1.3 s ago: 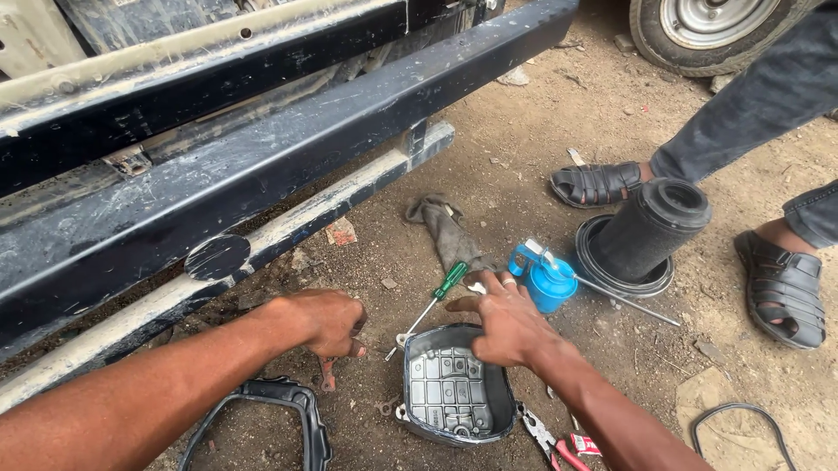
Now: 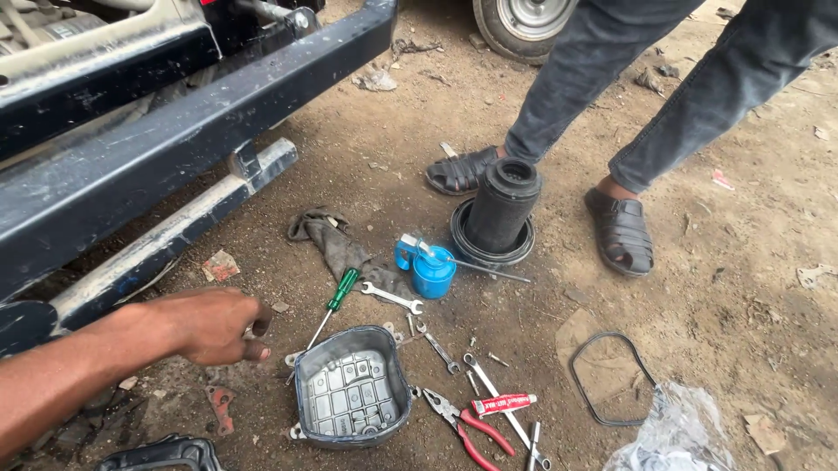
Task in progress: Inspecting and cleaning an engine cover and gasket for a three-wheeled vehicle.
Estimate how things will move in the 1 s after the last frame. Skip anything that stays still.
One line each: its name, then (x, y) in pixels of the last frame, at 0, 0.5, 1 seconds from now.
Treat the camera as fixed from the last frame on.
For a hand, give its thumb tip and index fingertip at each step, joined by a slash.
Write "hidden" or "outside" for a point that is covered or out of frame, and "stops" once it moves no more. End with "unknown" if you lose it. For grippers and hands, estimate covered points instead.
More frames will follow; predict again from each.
left hand: (267, 360)/(256, 336) (260, 351)/(247, 323) (253, 343)/(255, 310)

